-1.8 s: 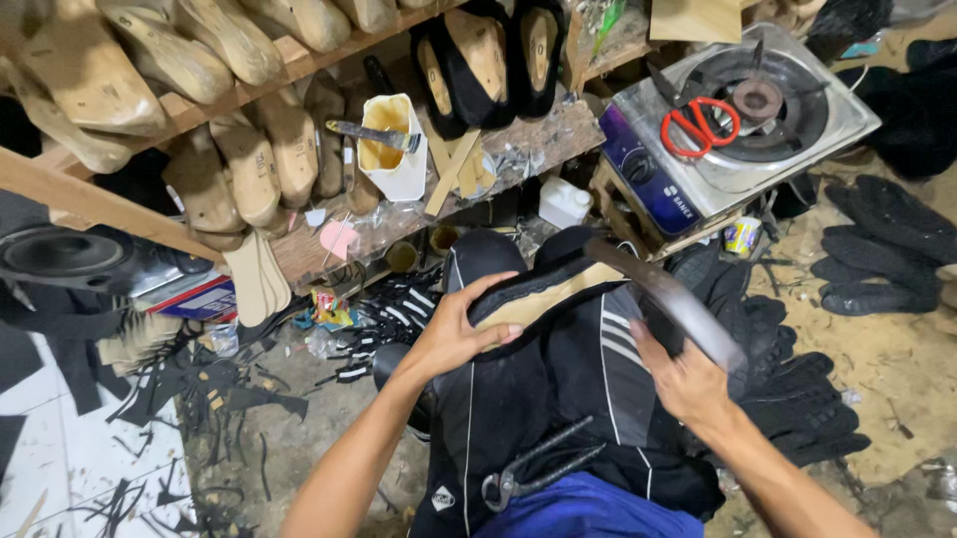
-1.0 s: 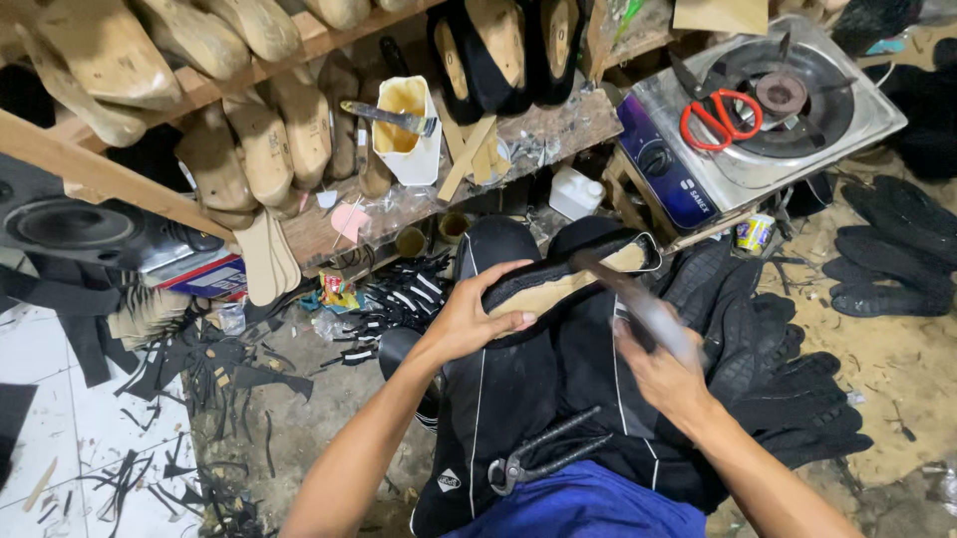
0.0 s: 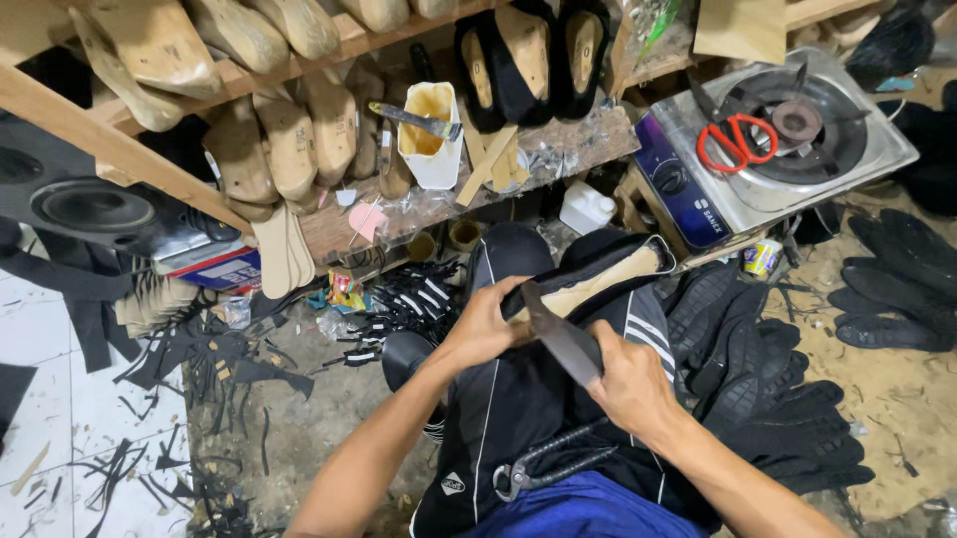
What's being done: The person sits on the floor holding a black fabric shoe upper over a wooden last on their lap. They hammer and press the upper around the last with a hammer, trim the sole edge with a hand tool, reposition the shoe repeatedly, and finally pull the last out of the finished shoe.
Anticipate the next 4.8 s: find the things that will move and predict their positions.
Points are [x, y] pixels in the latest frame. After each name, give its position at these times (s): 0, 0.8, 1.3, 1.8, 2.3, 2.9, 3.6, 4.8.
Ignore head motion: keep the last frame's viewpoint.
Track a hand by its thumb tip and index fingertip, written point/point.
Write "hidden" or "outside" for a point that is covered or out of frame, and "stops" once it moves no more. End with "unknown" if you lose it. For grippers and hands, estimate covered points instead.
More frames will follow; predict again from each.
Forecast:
black shoe on wooden last: [586, 284] [582, 291] [573, 288] [586, 280] [557, 282] [558, 277] [565, 325] [576, 385]
cobbler's hammer with black handle: [568, 341] [674, 339] [690, 316] [696, 483] stops
left hand: [544, 328]/[539, 280] [548, 327]/[540, 281] [548, 327]/[533, 278] [502, 301]/[529, 274] [473, 264]/[515, 245] [485, 251]/[588, 254] [513, 286]/[579, 284] [594, 359]/[548, 248]
right hand: [591, 376]/[593, 343] [637, 329]/[644, 316] [648, 333]/[655, 322] [686, 378]/[693, 371] [596, 344]/[602, 309] [560, 409]/[593, 339] [588, 393]/[611, 333] [588, 329]/[599, 270]

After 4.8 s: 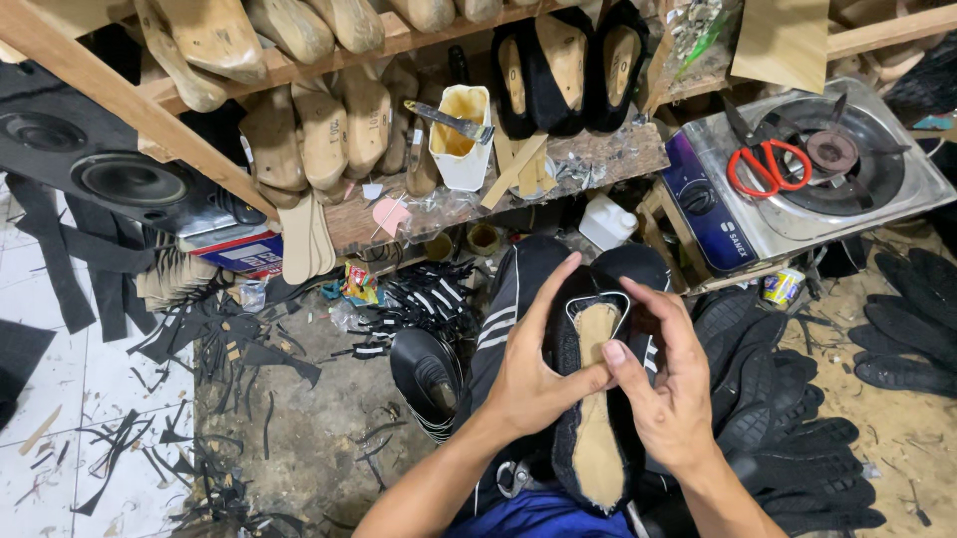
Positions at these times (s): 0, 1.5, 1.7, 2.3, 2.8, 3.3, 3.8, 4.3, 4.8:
black shoe on wooden last: [592, 396] [551, 314] [564, 319] [589, 319] [576, 333] [557, 337] [564, 340] [572, 350] [567, 351]
metal pincers: [523, 478] [560, 447] [624, 389] [669, 372] [611, 345] [647, 213] [626, 189] [655, 293] [623, 412]
left hand: [612, 372]/[574, 257] [574, 305]/[539, 221] [587, 322]/[553, 242] [613, 349]/[595, 278] [588, 335]/[569, 256] [572, 314]/[544, 244] [579, 323]/[551, 252] [576, 304]/[568, 261] [570, 297]/[567, 257]
right hand: [608, 341]/[624, 283] [550, 467]/[552, 444] [624, 398]/[600, 377] [647, 397]/[648, 375] [594, 359]/[610, 352] [632, 228]/[643, 231] [608, 187]/[616, 187] [622, 309]/[649, 297] [600, 432]/[620, 423]

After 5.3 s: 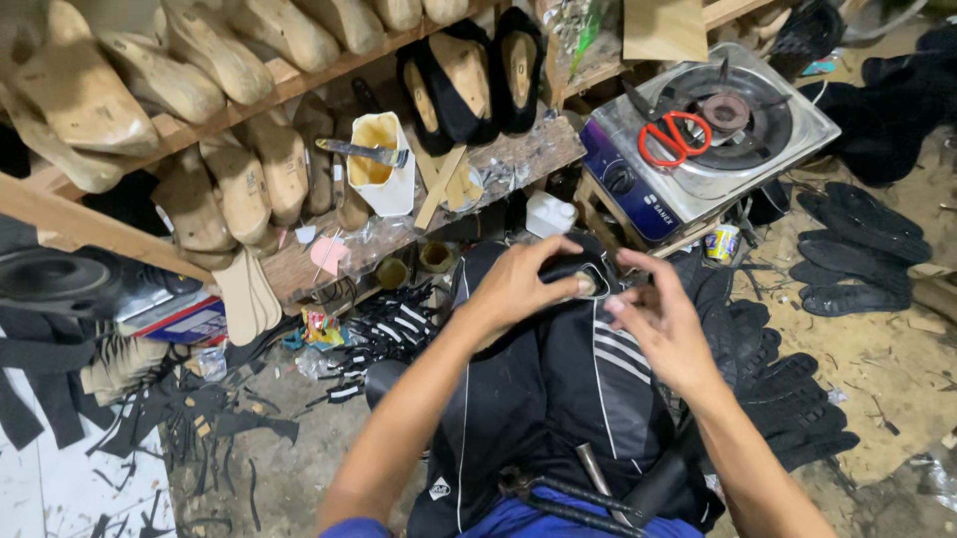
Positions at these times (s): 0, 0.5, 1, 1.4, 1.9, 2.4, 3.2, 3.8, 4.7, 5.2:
black shoe on wooden last: [547, 281] [546, 285] [517, 295] [518, 295] [520, 292] [525, 277] [512, 324] [528, 359] [475, 325] [532, 329]
left hand: [586, 286]/[578, 248] [561, 286]/[564, 250] [558, 317]/[574, 281] [559, 316]/[574, 277] [563, 313]/[561, 279] [551, 290]/[526, 232] [529, 354]/[482, 270] [527, 389]/[484, 316] [500, 332]/[425, 248] [543, 288]/[508, 226]
right hand: [611, 306]/[618, 262] [573, 276]/[574, 249] [596, 257]/[563, 250] [588, 266]/[559, 252] [583, 271]/[559, 252] [558, 266]/[571, 205] [535, 370]/[556, 282] [539, 412]/[574, 320] [552, 408]/[564, 379] [573, 506]/[590, 499]

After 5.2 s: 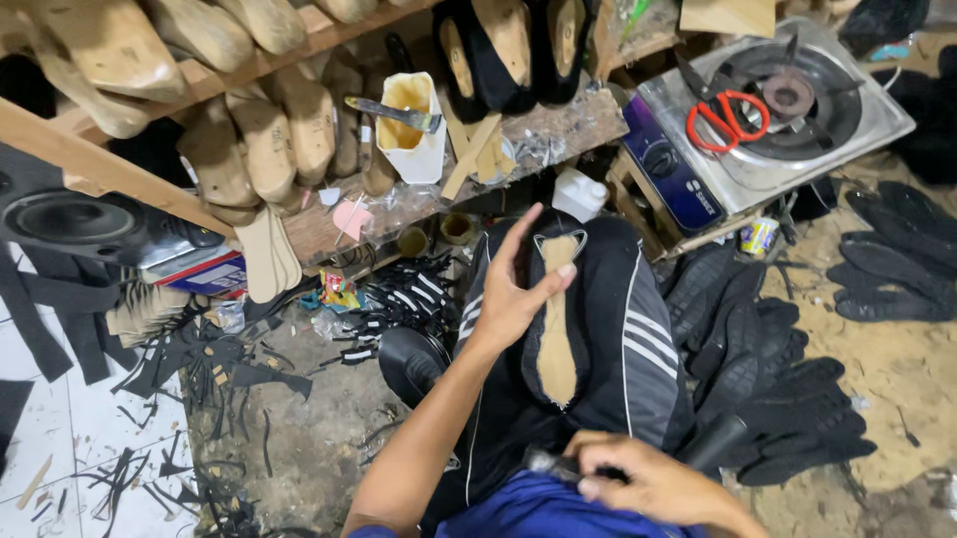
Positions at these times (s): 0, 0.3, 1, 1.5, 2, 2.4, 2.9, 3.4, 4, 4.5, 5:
black shoe on wooden last: [556, 314] [575, 351] [573, 356] [576, 362] [575, 361] [584, 364] stops
metal pincers: [583, 472] [669, 347] [651, 295] [642, 366] [636, 346] [643, 330] [630, 327] [636, 332] [636, 325] [631, 321] [629, 321]
left hand: [572, 273]/[541, 204] [570, 285]/[585, 265] [569, 249]/[586, 285] [580, 253]/[595, 290] [582, 249]/[596, 287] [592, 254]/[596, 286] [585, 252]/[584, 285] [594, 261]/[592, 292] stops
right hand: [582, 493]/[599, 487] [631, 376]/[645, 367] [635, 324]/[638, 313] [647, 400]/[623, 394] [616, 360]/[625, 363] [651, 358]/[653, 337] [662, 344]/[663, 323] [672, 351]/[668, 341] [683, 344]/[667, 326] [676, 339]/[657, 319] [663, 354]/[651, 334]

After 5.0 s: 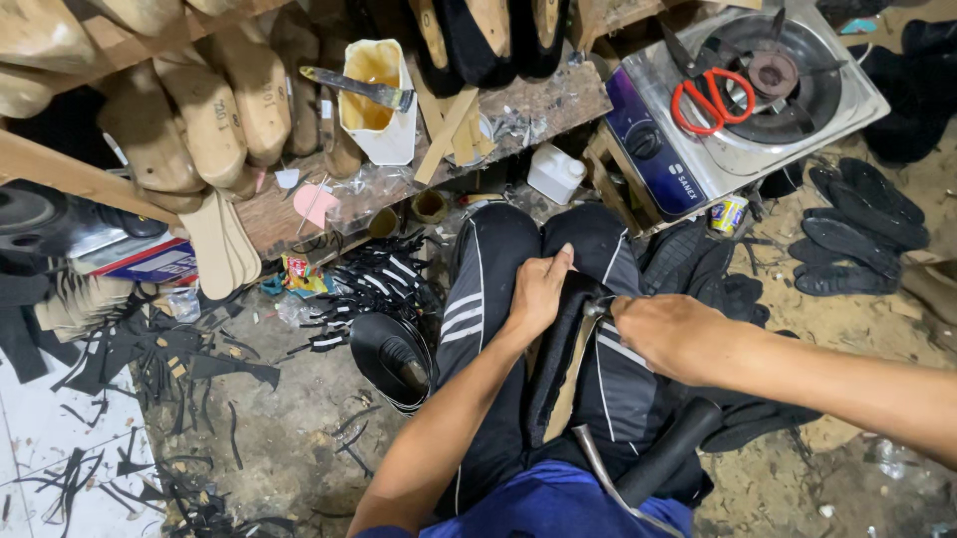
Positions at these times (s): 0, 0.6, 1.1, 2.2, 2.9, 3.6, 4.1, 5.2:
black shoe on wooden last: [562, 359] [560, 360] [559, 360] [559, 364] [546, 313] [551, 318] stops
cobbler's hammer with black handle: [652, 468] [652, 468] [652, 468] [652, 468] [640, 466] [689, 349] [603, 305] [612, 284]
metal pincers: [613, 314] [619, 320] [625, 324] [629, 319] [558, 445] stops
left hand: [568, 248]/[570, 277] [568, 249]/[567, 278] [564, 249]/[571, 282] [567, 254]/[577, 287] [547, 198]/[562, 237] [553, 207]/[562, 238] [553, 206]/[565, 233] [554, 207]/[563, 241]
right hand: [644, 343]/[632, 323] [633, 351]/[629, 329] [630, 344]/[629, 314] [633, 342]/[647, 339] [671, 459]/[637, 414] [611, 343]/[616, 312] [597, 330]/[610, 310] [601, 308]/[608, 296]

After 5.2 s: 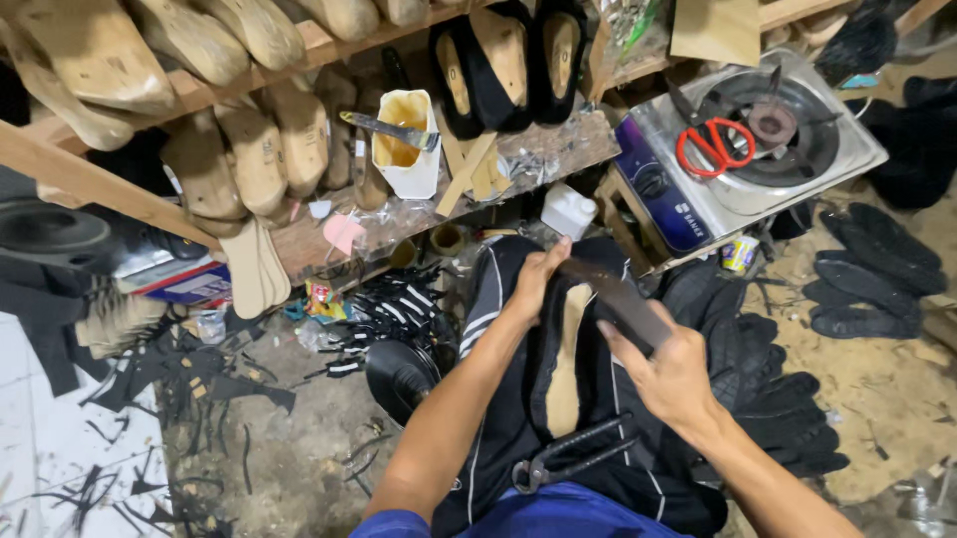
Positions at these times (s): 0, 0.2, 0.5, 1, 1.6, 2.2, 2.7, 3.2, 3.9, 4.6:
black shoe on wooden last: [564, 351] [563, 353] [564, 352] [561, 352] [588, 326] [550, 337] [558, 353] [554, 289] [566, 282] [563, 278]
cobbler's hammer with black handle: [621, 311] [682, 375] [695, 368] [613, 321] [662, 505] [705, 505] stops
metal pincers: [568, 456] [568, 456] [568, 456] [568, 456] [568, 456] [568, 456] [568, 456] [543, 468] [567, 412] [610, 360]
left hand: [566, 240]/[574, 273] [564, 245]/[579, 275] [565, 243]/[579, 272] [565, 239]/[582, 262] [612, 357]/[586, 258] [557, 361]/[512, 266] [556, 381]/[522, 287] [587, 330]/[518, 230] [540, 252]/[549, 253] [513, 198]/[548, 243]
right hand: [610, 335]/[617, 324] [626, 362]/[633, 343] [627, 352]/[632, 333] [595, 343]/[603, 318] [677, 467]/[682, 442] [569, 385]/[588, 330] [567, 392]/[590, 352] [539, 463]/[541, 431] [556, 421]/[555, 402] [601, 394]/[582, 384]

